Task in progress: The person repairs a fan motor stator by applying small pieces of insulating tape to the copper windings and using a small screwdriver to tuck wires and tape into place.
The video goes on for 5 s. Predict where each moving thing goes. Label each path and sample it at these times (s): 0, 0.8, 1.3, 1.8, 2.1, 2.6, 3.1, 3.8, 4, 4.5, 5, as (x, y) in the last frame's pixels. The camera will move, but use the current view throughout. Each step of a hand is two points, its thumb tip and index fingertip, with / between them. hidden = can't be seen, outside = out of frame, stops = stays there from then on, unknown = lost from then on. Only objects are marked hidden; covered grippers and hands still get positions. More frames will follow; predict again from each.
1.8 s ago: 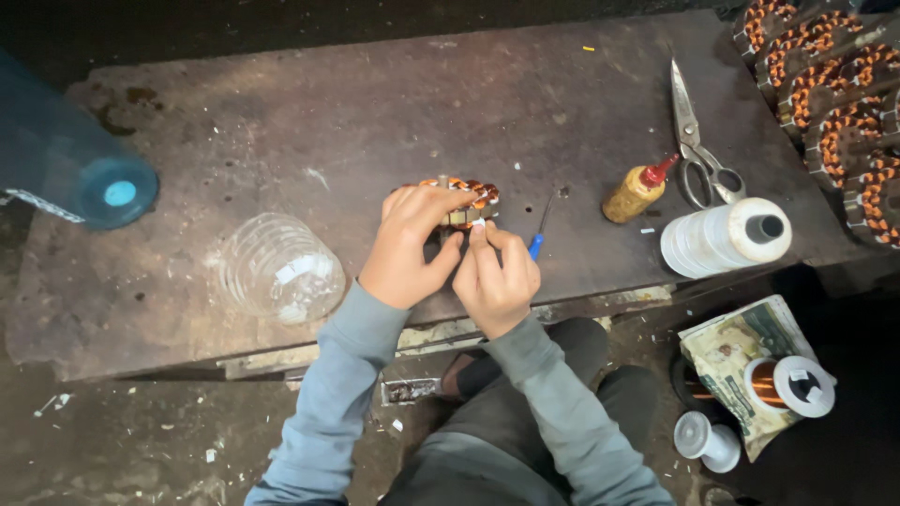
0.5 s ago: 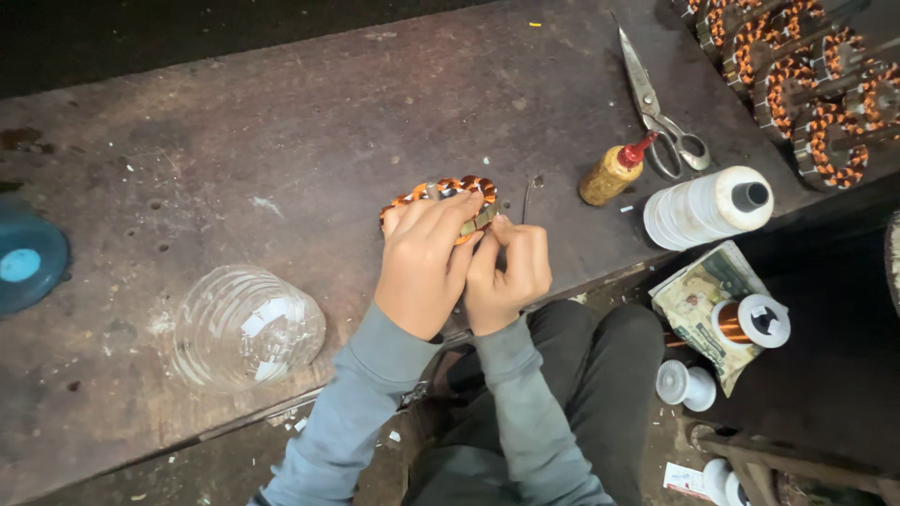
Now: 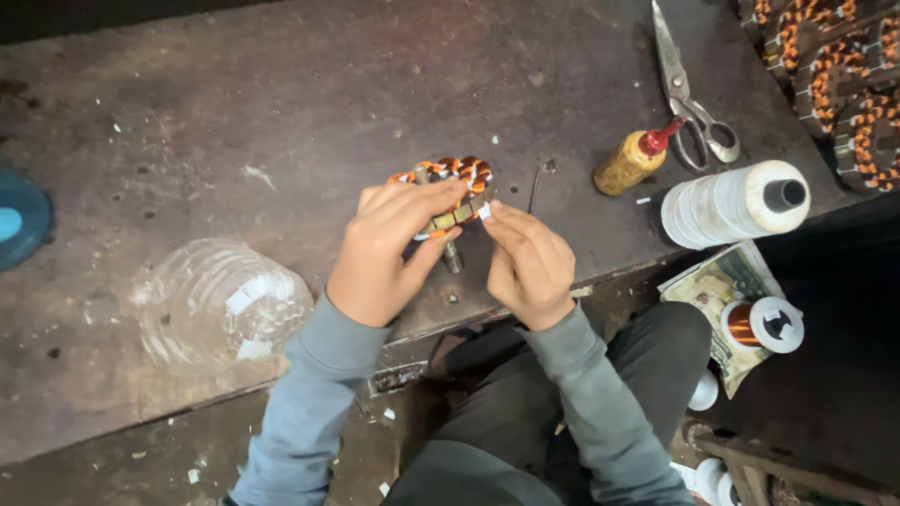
copper-wound fan stator with shaft: (442, 198) (441, 208) (424, 199) (419, 199) (434, 203) (441, 196) stops
blue-handled screwdriver: (533, 200) (533, 200) (533, 200) (533, 200) (533, 200) (558, 223) (579, 267) (519, 285) (519, 273) (516, 294) (551, 316)
small white insulating piece: (484, 211) (478, 217) (456, 225) (451, 217) hidden hidden hidden hidden hidden hidden hidden
left hand: (453, 232)/(454, 194) (443, 244)/(455, 201) (466, 234)/(437, 198) (459, 229)/(431, 198) (473, 238)/(429, 198) (465, 229)/(428, 199) (469, 229)/(438, 194) (464, 226)/(437, 195) (463, 226)/(436, 194) (464, 231)/(438, 196) (458, 228)/(426, 195)
right hand: (504, 229)/(495, 218) (473, 224)/(482, 237) (455, 254)/(454, 172) (448, 235)/(451, 178) (468, 239)/(493, 170) (557, 228)/(575, 231) (609, 274)/(643, 271) (531, 293)/(550, 284) (539, 286)/(556, 271) (536, 309)/(555, 300) (575, 332)/(595, 322)

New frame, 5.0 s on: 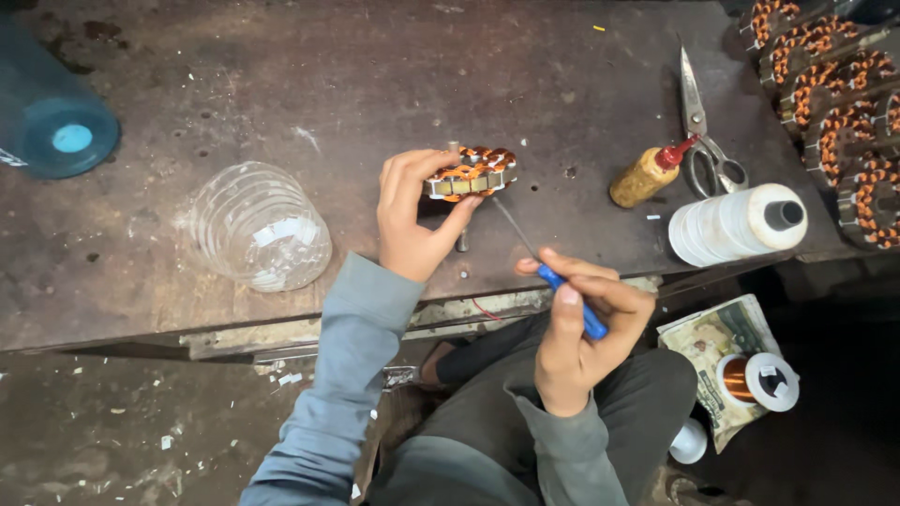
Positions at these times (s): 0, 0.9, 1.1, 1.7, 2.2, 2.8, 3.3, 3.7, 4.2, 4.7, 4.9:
blue-handled screwdriver: (547, 273) (492, 256) (490, 246) (504, 258) (582, 224) (554, 233) (549, 232) (547, 232) (547, 204) stops
small white insulating piece: hidden hidden hidden hidden hidden hidden hidden hidden hidden (486, 263) (499, 244)
left hand: (474, 198)/(452, 157) (471, 200)/(456, 163) (469, 202)/(459, 160) (462, 204)/(462, 164) (358, 240)/(379, 217) (289, 234)/(294, 230) (279, 212)/(299, 196) (312, 220)/(315, 206) (310, 217)/(321, 202) (470, 265)/(483, 247) (468, 234)/(467, 200)
right hand: (566, 286)/(585, 280) (499, 265)/(512, 253) (498, 259)/(513, 246) (514, 280)/(531, 271) (573, 220)/(575, 208) (547, 238)/(544, 228) (540, 237)/(537, 227) (538, 236)/(534, 227) (529, 264)/(534, 250) (506, 285)/(500, 272) (515, 251)/(517, 243)

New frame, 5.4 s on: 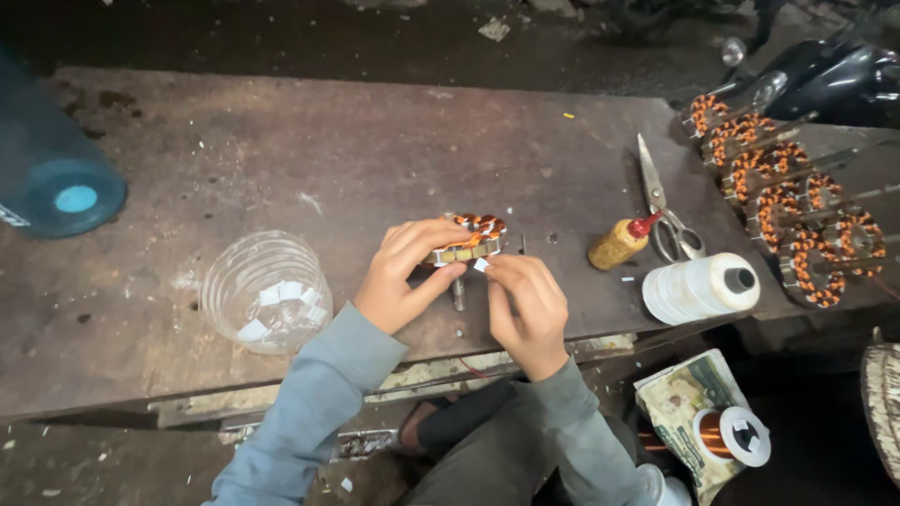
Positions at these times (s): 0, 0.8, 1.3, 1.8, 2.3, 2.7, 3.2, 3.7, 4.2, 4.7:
copper-wound fan stator with shaft: (458, 240) (456, 234) (469, 234) (474, 236) (479, 235) (473, 234) (475, 235) (468, 239) (455, 240) (455, 240)
small white insulating piece: (481, 264) (475, 257) (491, 253) (496, 254) (509, 250) (496, 251) (497, 252) (482, 258) (470, 261) (467, 260)
left hand: (458, 268)/(461, 236) (464, 261)/(467, 229) (479, 256)/(487, 224) (481, 258)/(492, 225) (480, 260)/(508, 222) (461, 259)/(494, 224) (457, 261)/(492, 228) (476, 279)/(472, 235) (477, 262)/(457, 233) (479, 270)/(455, 234)
right hand: (495, 275)/(494, 268) (481, 281)/(471, 262) (499, 280)/(488, 258) (496, 273)/(491, 257) (503, 262)/(498, 257) (510, 280)/(498, 254) (503, 277)/(493, 258) (495, 271)/(496, 241) (465, 270)/(478, 226) (488, 270)/(518, 230)

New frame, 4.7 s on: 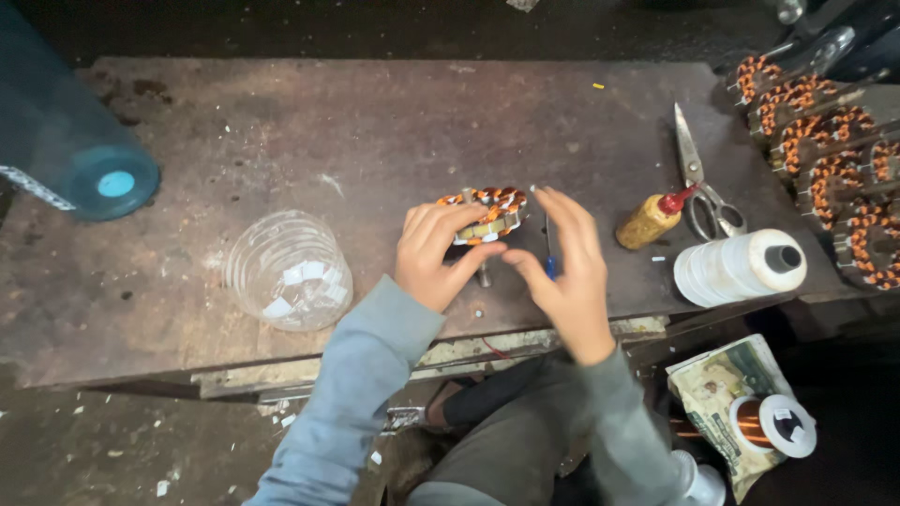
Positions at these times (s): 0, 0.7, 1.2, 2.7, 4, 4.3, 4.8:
copper-wound fan stator with shaft: (478, 216) (459, 207) (457, 202) (457, 206) stops
blue-handled screwdriver: (550, 256) (610, 237) (576, 202) (507, 190) (530, 159) (522, 204) (488, 225)
right hand: (513, 247)/(544, 205) (628, 233)/(645, 226) (632, 198)/(646, 184) (523, 189)/(534, 171) (545, 137)/(566, 121) (533, 201)/(561, 189) (484, 236)/(477, 214)

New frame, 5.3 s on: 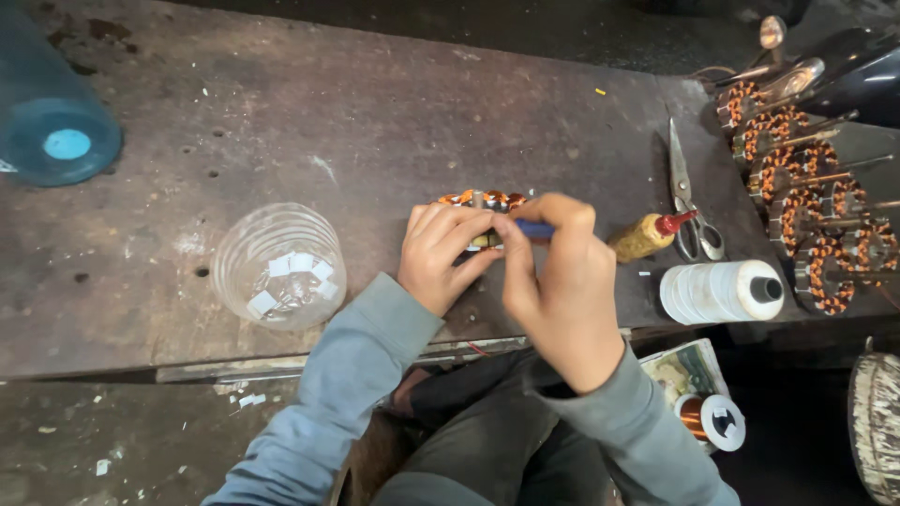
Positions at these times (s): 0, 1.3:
right hand: (505, 220)/(540, 206) (488, 256)/(504, 207)

